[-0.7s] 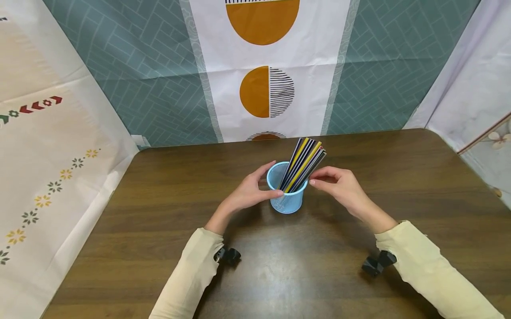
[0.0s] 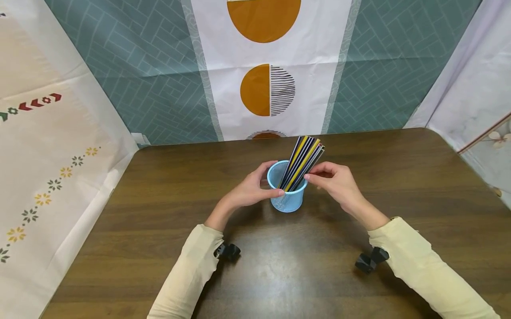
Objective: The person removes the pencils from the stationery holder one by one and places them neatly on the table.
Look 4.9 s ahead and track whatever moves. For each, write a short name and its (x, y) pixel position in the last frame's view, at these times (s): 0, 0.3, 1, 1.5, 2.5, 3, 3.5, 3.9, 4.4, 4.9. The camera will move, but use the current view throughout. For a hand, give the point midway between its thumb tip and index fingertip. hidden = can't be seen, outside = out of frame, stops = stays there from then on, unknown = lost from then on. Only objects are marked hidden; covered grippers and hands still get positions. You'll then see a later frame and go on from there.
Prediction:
black striped pencil: hidden hidden (307, 169) (308, 168) (309, 158) (306, 150) (303, 142) (306, 139) (312, 147) (320, 151)
right hand: (306, 175) (305, 173) (305, 171) (308, 168) (308, 157) (304, 147) (302, 139) (305, 134) (309, 139) (316, 140)

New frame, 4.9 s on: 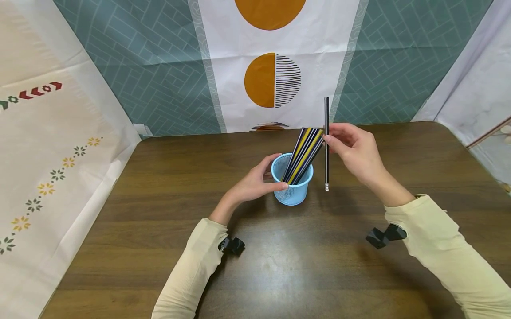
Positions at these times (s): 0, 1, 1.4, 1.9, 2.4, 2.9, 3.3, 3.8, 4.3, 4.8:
black striped pencil: (327, 144) (336, 159) (339, 165) (336, 171) (334, 176) (327, 182) (324, 186) stops
right hand: (323, 134) (333, 146) (334, 151) (332, 157) (328, 162) (323, 169) (319, 172) stops

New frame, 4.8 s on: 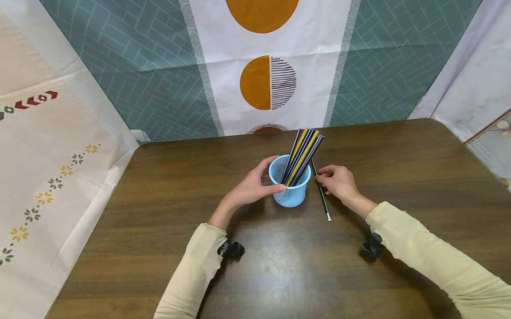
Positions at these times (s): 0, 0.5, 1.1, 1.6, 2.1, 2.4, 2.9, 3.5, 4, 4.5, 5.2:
right hand: (317, 176) (317, 174) (320, 174) (321, 167) (318, 165) (316, 164) (310, 165) (308, 163) (307, 163) (308, 161) (310, 160)

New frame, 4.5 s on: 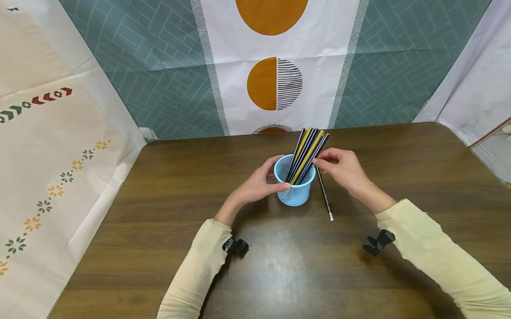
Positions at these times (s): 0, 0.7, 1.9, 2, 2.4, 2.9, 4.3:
black striped pencil: (311, 161) (313, 160) (318, 152) (319, 150) (320, 141) (321, 133) (332, 134)
right hand: (313, 161) (315, 159) (317, 149) (317, 147) (320, 138) (321, 129) (332, 127)

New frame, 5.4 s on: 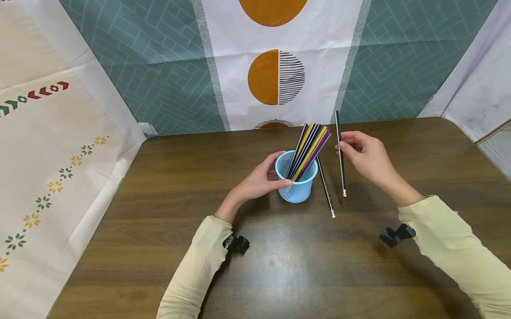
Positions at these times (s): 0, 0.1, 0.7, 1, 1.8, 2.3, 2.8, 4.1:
black striped pencil: (341, 154) (341, 156) (339, 166) (339, 169) (336, 176) (335, 179) (333, 181) (332, 183)
right hand: (338, 141) (337, 142) (333, 151) (333, 153) (330, 162) (328, 165) (327, 169) (327, 170)

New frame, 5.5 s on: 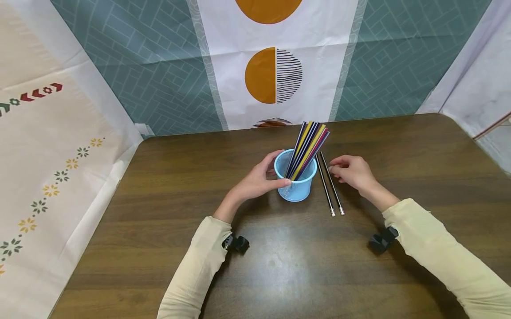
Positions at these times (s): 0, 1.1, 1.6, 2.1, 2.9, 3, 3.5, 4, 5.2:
dark blue striped pencil: hidden hidden hidden (312, 159) (312, 157) (312, 157) (317, 153) (319, 149) (318, 139)
right hand: (329, 167) (319, 153) (314, 156) (313, 155) (314, 153) (315, 153) (318, 148) (321, 143) (321, 129)

